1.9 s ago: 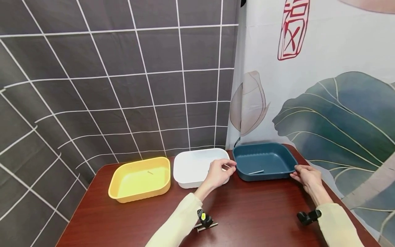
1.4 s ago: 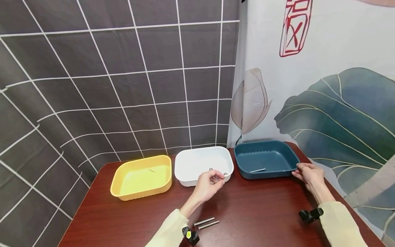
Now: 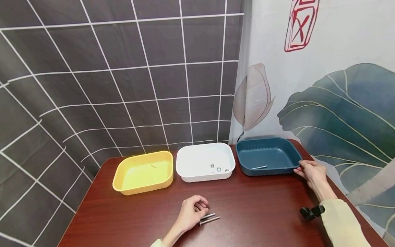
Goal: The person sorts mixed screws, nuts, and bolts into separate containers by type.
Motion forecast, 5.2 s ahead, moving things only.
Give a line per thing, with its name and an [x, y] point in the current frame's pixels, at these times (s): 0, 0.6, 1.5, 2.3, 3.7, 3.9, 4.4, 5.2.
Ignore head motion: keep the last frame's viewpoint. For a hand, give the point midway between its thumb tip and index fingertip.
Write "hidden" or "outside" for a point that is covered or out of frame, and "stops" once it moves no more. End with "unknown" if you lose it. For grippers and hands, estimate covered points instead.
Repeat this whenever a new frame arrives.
long silver bolt: [207, 216] [207, 216] [208, 216] [207, 210] [234, 176] [240, 172] [257, 163] [261, 160]
left hand: [210, 208] [211, 213] [212, 217] [211, 211] [236, 176] [242, 172] [259, 163] [262, 159]

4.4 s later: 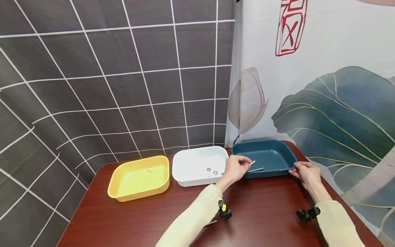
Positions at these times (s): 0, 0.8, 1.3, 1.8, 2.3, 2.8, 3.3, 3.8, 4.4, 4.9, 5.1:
left hand: [254, 165] [258, 161] [252, 158] [237, 163] [227, 172] [218, 185] [214, 192] [213, 200] [212, 214] [214, 221] [215, 223]

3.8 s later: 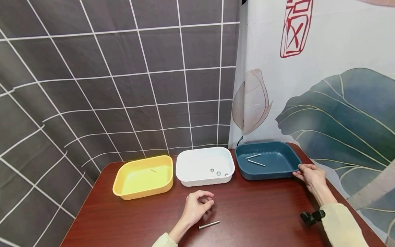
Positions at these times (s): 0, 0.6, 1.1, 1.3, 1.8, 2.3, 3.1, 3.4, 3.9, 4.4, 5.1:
long silver bolt: [209, 225] [209, 225] [209, 225] [213, 224] [212, 223] [213, 217] [220, 202] [223, 199] [228, 195] [232, 188] [238, 181]
left hand: [216, 200] [215, 214] [217, 221] [218, 223] [217, 224] [217, 218] [224, 204] [227, 201] [233, 196] [237, 189] [242, 182]

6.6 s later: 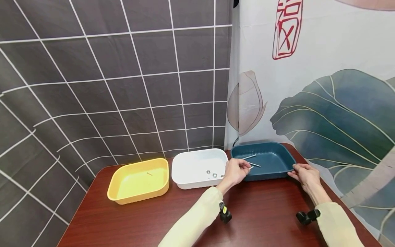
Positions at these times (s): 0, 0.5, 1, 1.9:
left hand: [253, 169] [254, 166] [255, 163] [243, 160]

